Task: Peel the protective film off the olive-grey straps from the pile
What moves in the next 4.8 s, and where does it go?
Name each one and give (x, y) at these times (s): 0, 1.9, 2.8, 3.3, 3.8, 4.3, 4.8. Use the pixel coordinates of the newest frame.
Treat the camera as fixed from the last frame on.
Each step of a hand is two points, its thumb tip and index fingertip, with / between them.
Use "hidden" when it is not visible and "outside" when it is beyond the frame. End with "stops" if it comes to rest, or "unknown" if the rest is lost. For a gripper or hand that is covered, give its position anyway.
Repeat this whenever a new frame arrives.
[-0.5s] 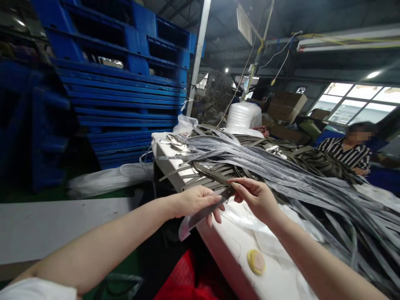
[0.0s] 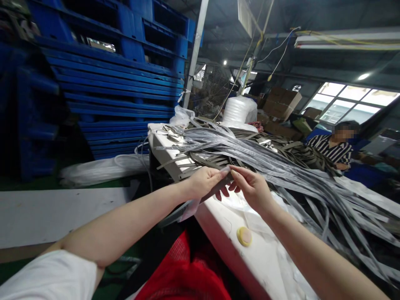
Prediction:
olive strap in clear film sleeve: (212, 188) (254, 155) hidden hidden hidden hidden hidden
clear plastic film sleeve: hidden hidden (170, 212) (185, 214) (181, 218) (198, 228) (197, 236)
left hand: (230, 171)/(229, 189) (205, 151)/(203, 157) (175, 204)/(177, 213) (187, 215)/(183, 228) (183, 218)/(181, 232) (203, 231)/(200, 247) (207, 241)/(199, 255)

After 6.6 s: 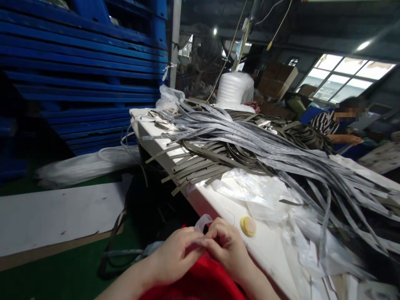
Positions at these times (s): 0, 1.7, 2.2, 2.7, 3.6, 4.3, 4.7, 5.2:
clear plastic film sleeve: (202, 225) hidden hidden (186, 249) (145, 249) (156, 246) (159, 246) (163, 245)
olive-grey strap: hidden (216, 206) (200, 204) (210, 204) (234, 208) (243, 211) stops
olive-grey strap: hidden (219, 206) (209, 207) (215, 207) (202, 238) (213, 229) (216, 231) (246, 222)
right hand: (203, 237)/(209, 246) (217, 217)/(217, 208) (181, 226)/(176, 234) (190, 227)/(180, 232) (207, 215)/(196, 213) (223, 209)/(213, 206) (226, 211)/(216, 208) (219, 219)/(217, 220)

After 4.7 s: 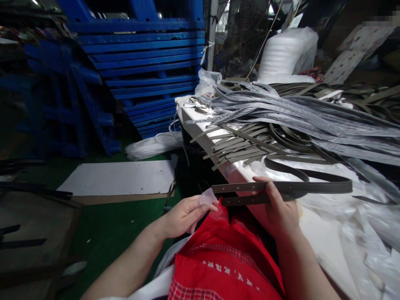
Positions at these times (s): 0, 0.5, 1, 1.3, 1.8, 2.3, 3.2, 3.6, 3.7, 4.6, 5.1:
clear plastic film sleeve: (207, 199) (209, 200) (221, 198) (220, 197) (223, 203) (213, 199) (220, 214) (218, 211) (220, 213) (220, 232) (222, 208)
olive-grey strap: (291, 186) (291, 185) (268, 178) (265, 177) (271, 178) (308, 193) (286, 189) (264, 184) (263, 181) (249, 200) (219, 172)
olive-grey strap: (256, 199) (291, 197) (267, 196) (263, 196) (266, 196) (311, 202) (274, 176) (262, 172) (262, 169) (243, 180) (265, 191)
left hand: (208, 207)/(216, 212) (209, 206)/(217, 212) (222, 206)/(232, 206) (223, 205)/(234, 204) (221, 213)/(226, 222) (215, 207)/(218, 220) (224, 221)/(223, 239) (224, 217)/(220, 235) (225, 216)/(221, 234) (216, 234)/(220, 252) (218, 212)/(219, 222)
right hand: (268, 183)/(256, 180) (260, 190)/(256, 192) (233, 201)/(228, 197) (229, 204)/(225, 198) (235, 205)/(233, 206) (274, 185)/(268, 182) (245, 193)/(240, 204) (235, 191)/(228, 196) (232, 192)/(227, 200) (231, 189)/(223, 194) (237, 191)/(232, 185)

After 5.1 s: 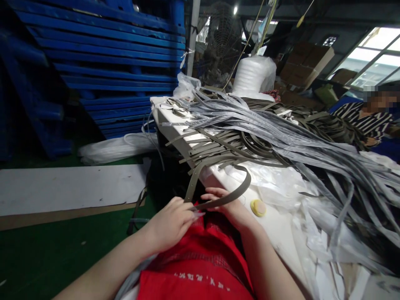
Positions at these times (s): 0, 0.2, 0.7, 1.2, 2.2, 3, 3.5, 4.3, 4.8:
clear plastic film sleeve: (196, 213) (189, 207) (198, 213) (145, 208) (164, 242) (169, 230) (154, 233) (176, 225) (179, 228)
olive-grey strap: (195, 177) (197, 176) (203, 175) (167, 152) (192, 184) (192, 176) (189, 175) (201, 179) (210, 178)
olive-grey strap: (236, 193) (236, 189) (247, 189) (290, 172) (250, 197) (225, 179) (205, 173) (211, 180) (216, 184)
left hand: (192, 218)/(193, 228) (189, 211)/(187, 218) (194, 219)/(191, 226) (162, 181)/(165, 191) (191, 214)/(192, 231) (193, 199)/(197, 215) (187, 193)/(190, 204) (190, 212)/(191, 203) (192, 205)/(189, 226)
right hand: (211, 195)/(207, 190) (235, 192)/(230, 190) (201, 197)/(203, 196) (304, 181)/(309, 183) (222, 196)/(218, 200) (197, 191)/(194, 194) (195, 182)/(200, 191) (193, 194)/(193, 200) (203, 188)/(206, 201)

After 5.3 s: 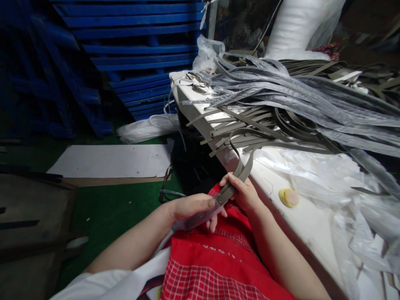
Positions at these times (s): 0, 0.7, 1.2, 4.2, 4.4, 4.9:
clear plastic film sleeve: (197, 219) (213, 195) (209, 198) (213, 191) (219, 192) (228, 182)
olive-grey strap: (238, 167) (239, 163) (243, 154) (262, 162) (252, 162) (269, 152)
olive-grey strap: (246, 169) (247, 167) (233, 183) (276, 166) (265, 171) (280, 153)
left hand: (217, 202)/(224, 217) (213, 190)/(216, 192) (212, 186)/(208, 205) (220, 182)/(214, 201) (224, 179)/(215, 197) (233, 169)/(224, 189)
right hand: (228, 174)/(221, 185) (227, 168)/(231, 185) (245, 158)/(240, 173) (249, 161)/(225, 167) (231, 169)/(208, 173) (252, 151)/(226, 168)

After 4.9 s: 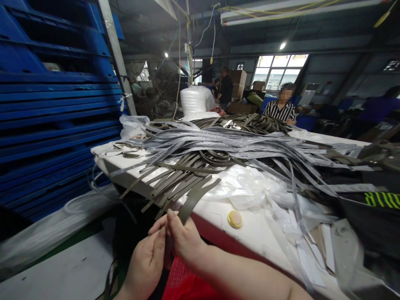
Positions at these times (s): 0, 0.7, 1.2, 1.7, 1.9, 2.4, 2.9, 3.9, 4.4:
clear plastic film sleeve: (168, 250) (144, 285) (141, 273) (116, 270) (129, 260) outside outside (215, 178) (232, 205)
olive-grey strap: (191, 198) (198, 145) (197, 109) (176, 25) (189, 86) (155, 210) (148, 272) (215, 178) (232, 205)
olive-grey strap: (199, 195) (205, 149) (212, 117) (209, 17) (197, 71) (159, 209) (148, 272) (215, 178) (232, 205)
left hand: (166, 233)/(167, 261) (172, 193)/(185, 215) (172, 163)/(188, 189) (151, 79)/(188, 136) (168, 91)/(196, 138) (180, 13)/(209, 121) (193, 37)/(216, 113) (187, 273)/(191, 255) (132, 195)/(118, 204)
right hand: (170, 210)/(157, 237) (179, 153)/(167, 165) (164, 124)/(167, 151) (115, 12)/(150, 100) unknown

